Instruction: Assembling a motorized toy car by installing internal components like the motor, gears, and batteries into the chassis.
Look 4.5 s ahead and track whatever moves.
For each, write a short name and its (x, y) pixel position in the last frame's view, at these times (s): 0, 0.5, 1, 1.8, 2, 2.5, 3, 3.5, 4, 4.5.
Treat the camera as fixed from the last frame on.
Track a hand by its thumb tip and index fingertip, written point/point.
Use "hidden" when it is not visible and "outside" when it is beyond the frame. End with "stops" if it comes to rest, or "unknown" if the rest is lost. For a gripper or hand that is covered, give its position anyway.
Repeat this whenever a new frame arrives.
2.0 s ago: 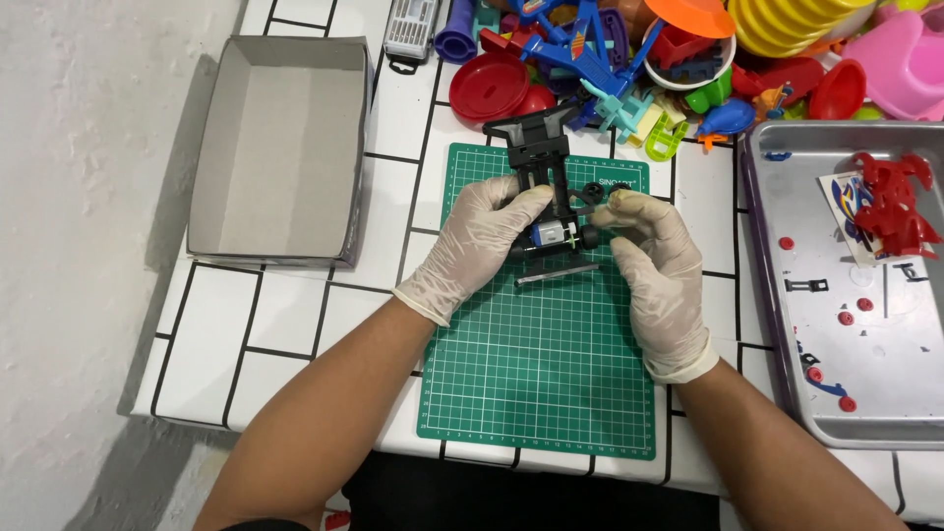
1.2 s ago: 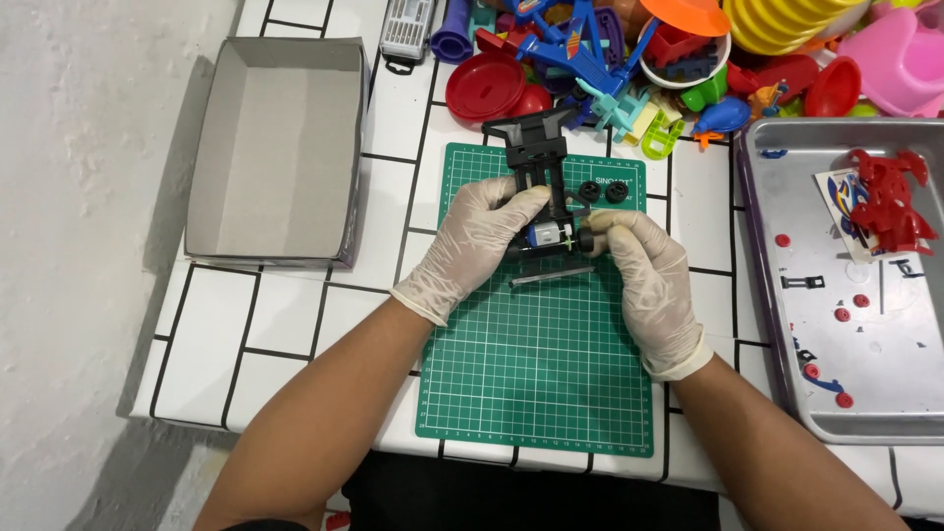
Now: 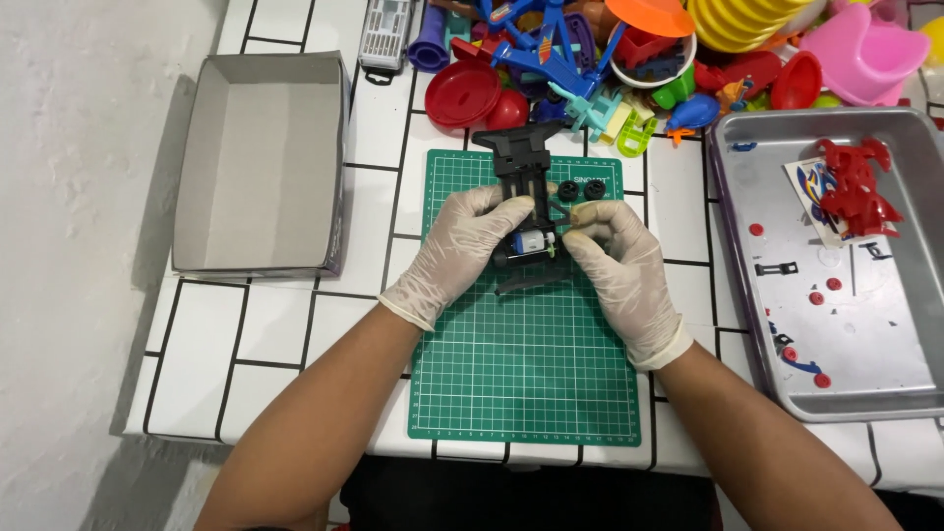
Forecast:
black toy car chassis: (527, 208) (544, 226) (556, 238) (562, 237) (565, 237) (567, 238) (562, 232) (539, 248) (558, 199) (558, 199)
left hand: (553, 194)/(555, 203) (572, 206)/(562, 232) (568, 219)/(556, 245) (582, 224)/(583, 243) (580, 224)/(583, 240) (575, 225)/(576, 218) (561, 215)/(566, 212) (525, 219)/(506, 204) (577, 227)/(569, 228) (575, 231)/(568, 235)
right hand: (563, 235)/(572, 214) (590, 225)/(591, 202) (575, 246)/(561, 238) (570, 242)/(567, 201) (580, 241)/(576, 201) (628, 216)/(627, 192) (660, 224)/(654, 162) (551, 268)/(538, 214) (534, 336)/(521, 257) (554, 339)/(553, 239)

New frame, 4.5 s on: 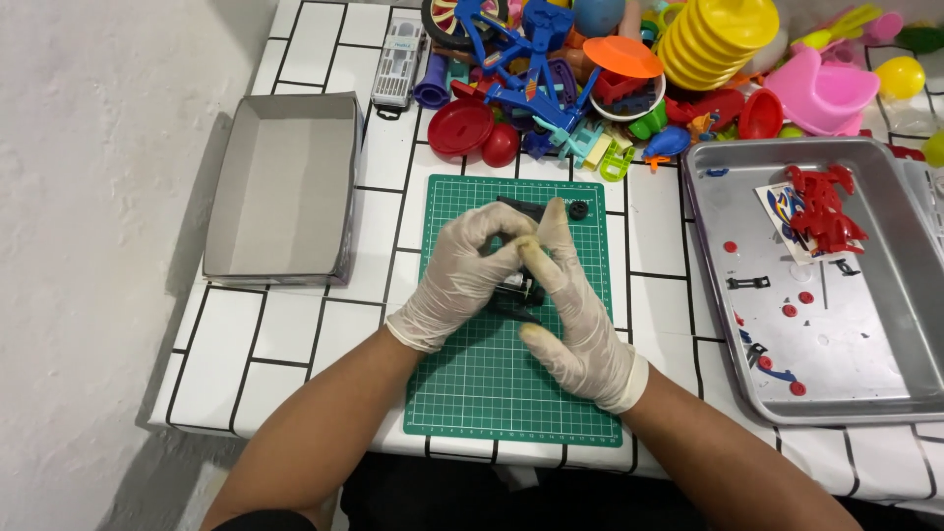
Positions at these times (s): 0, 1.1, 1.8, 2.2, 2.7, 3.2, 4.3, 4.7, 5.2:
left hand: (543, 238)/(537, 242) (560, 252)/(555, 258) (562, 245)/(569, 241) (563, 250)/(554, 249) (564, 268)/(570, 262) (565, 266)/(569, 252) (587, 288)/(590, 268) (532, 311)/(552, 190) (378, 175)/(485, 139)
right hand: (522, 330)/(521, 243) (508, 322)/(535, 225) (519, 289)/(512, 237) (519, 294)/(511, 245) (518, 300)/(512, 262) (516, 302)/(506, 276) (514, 308)/(519, 280) (590, 263)/(559, 236) (649, 252)/(618, 250)

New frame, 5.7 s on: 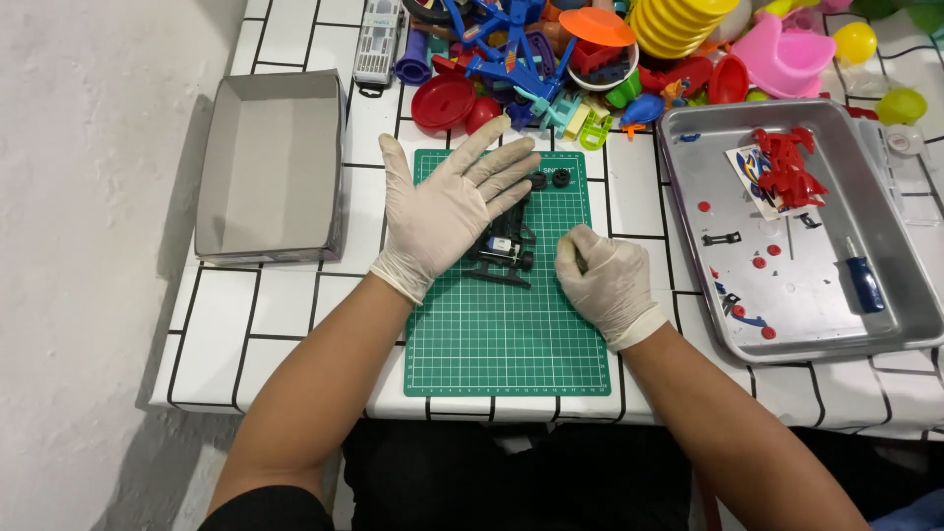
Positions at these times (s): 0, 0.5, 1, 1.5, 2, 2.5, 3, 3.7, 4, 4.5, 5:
black toy car chassis: (507, 229) (507, 229) (507, 229) (507, 229) (506, 223) (507, 224) (517, 212) stops
blue and white AA battery: hidden hidden (842, 303) (842, 303) (839, 298) (824, 278) (603, 188) (532, 186) (518, 193) stops
left hand: (381, 133)/(505, 122) (380, 142)/(469, 169) (387, 140)/(466, 163) (460, 157)/(476, 180) (491, 206)/(473, 225) (493, 217)/(477, 229) (506, 205)/(490, 220) (520, 203)/(512, 194) stops
right hand: (572, 239)/(572, 257) (572, 265)/(568, 279) (872, 523)/(758, 435) (920, 265)/(943, 231) (823, 309)/(850, 284) (817, 302)/(841, 262) (615, 208)/(610, 162) (534, 214)/(544, 195) (522, 222)/(527, 205) (519, 223)/(519, 200) (521, 222)/(541, 197)

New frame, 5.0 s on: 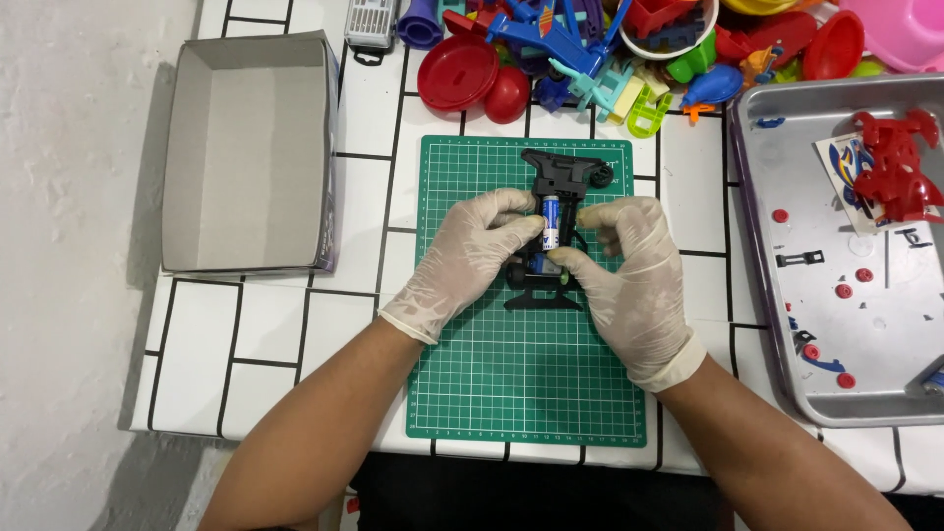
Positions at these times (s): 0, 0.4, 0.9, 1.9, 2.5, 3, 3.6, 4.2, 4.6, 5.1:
black toy car chassis: (552, 227) (556, 225) (559, 226) (564, 228) (552, 215) (568, 229) (582, 236) (563, 228) stops
blue and white AA battery: (550, 221) (554, 220) (553, 222) (557, 223) (542, 210) (559, 225) (577, 236) (552, 227) (543, 217) (549, 218)
blue and white AA battery: (937, 379) (937, 379) (937, 379) (937, 379) (937, 379) (941, 372) outside (800, 248) (610, 184) (578, 213)
left hand: (551, 221)/(547, 203) (560, 226)/(550, 196) (559, 231)/(550, 202) (568, 234)/(559, 207) (566, 215)/(552, 189) (562, 225)/(565, 196) (577, 232)/(581, 205) (559, 223)/(564, 194) (560, 219)/(571, 181) (573, 220)/(574, 178)
right hand: (556, 247)/(583, 218) (554, 249)/(589, 219) (548, 252)/(578, 235) (557, 246)/(581, 239) (625, 202)/(633, 199) (922, 317)/(922, 291) (924, 364)/outside (810, 253)/(796, 194) (610, 193)/(625, 143) (561, 217)/(587, 178)

